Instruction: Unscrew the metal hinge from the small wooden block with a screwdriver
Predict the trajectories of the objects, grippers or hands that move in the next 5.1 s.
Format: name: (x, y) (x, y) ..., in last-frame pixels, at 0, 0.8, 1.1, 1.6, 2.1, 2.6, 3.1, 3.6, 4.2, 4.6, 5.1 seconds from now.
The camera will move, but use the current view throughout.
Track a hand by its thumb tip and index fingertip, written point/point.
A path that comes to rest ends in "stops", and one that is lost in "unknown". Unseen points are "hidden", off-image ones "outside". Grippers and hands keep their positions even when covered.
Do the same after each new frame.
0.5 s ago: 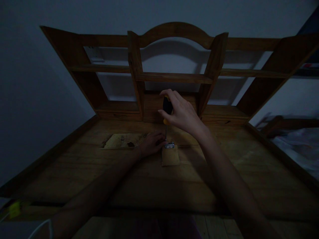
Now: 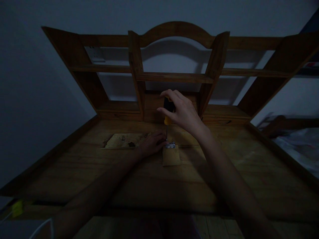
right hand: (162, 109)/(160, 97) (165, 110)/(163, 96) (169, 110)/(165, 98) (168, 109)/(164, 95) (166, 108)/(162, 96) (165, 109)/(161, 93) (166, 110)/(162, 96) (166, 109)/(162, 95) (165, 109)/(163, 94) (168, 110)/(163, 93) (168, 110)/(164, 95)

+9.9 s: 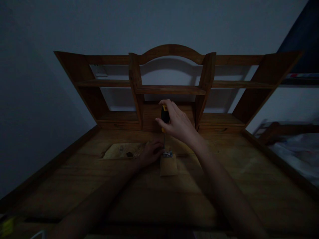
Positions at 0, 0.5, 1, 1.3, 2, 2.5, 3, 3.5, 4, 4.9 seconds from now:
black and yellow screwdriver: (164, 126) (165, 122) (176, 116) (178, 115) (191, 107) (177, 114) (177, 115) (175, 115) stops
left hand: (165, 150)/(165, 150) (163, 148)/(164, 148) (162, 146)/(163, 144) (162, 145)/(164, 143) stops
right hand: (160, 119)/(159, 105) (163, 116)/(163, 99) (176, 108)/(180, 94) (178, 106)/(183, 93) (193, 98)/(200, 84) (179, 105)/(182, 91) (178, 105)/(182, 92) (177, 106)/(181, 92) (174, 107)/(178, 94) (173, 106)/(178, 98)

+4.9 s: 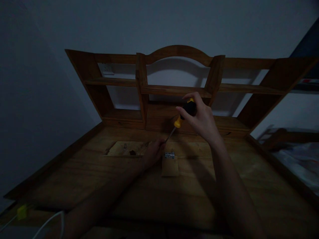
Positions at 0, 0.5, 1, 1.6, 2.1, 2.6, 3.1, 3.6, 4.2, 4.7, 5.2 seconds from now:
black and yellow screwdriver: (180, 120) (183, 118) (181, 119) (181, 119) (181, 119) (179, 118) (180, 121) (181, 123) (187, 120) (207, 119) (207, 122)
left hand: (164, 144)/(165, 143) (163, 143)/(165, 142) (164, 143)/(166, 142) (163, 143)/(165, 142) (161, 143)/(163, 141) (159, 140)/(160, 142) (160, 139)/(162, 141) (160, 141)/(163, 140) (161, 142)/(162, 143) (126, 133)/(126, 133) (114, 135)/(111, 134)
right hand: (179, 108)/(184, 101) (185, 105)/(191, 98) (183, 108)/(187, 100) (184, 107)/(187, 100) (186, 108)/(189, 101) (183, 107)/(188, 102) (180, 106)/(190, 108) (181, 105)/(191, 110) (195, 100)/(200, 107) (212, 94)/(220, 103) (205, 99)/(214, 106)

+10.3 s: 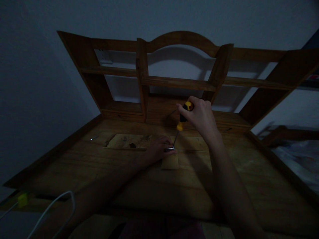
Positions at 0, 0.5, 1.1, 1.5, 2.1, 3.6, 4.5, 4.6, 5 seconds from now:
left hand: (175, 153)/(173, 148) (175, 152)/(173, 149) (175, 153)/(173, 149) (175, 153)/(173, 149) (175, 153)/(174, 149) (169, 141)/(169, 146) (166, 137)/(165, 146) stops
right hand: (179, 105)/(188, 110) (179, 106)/(188, 111) (176, 107)/(187, 111) (176, 111)/(184, 112) (178, 116)/(174, 108) (177, 118)/(174, 111) stops

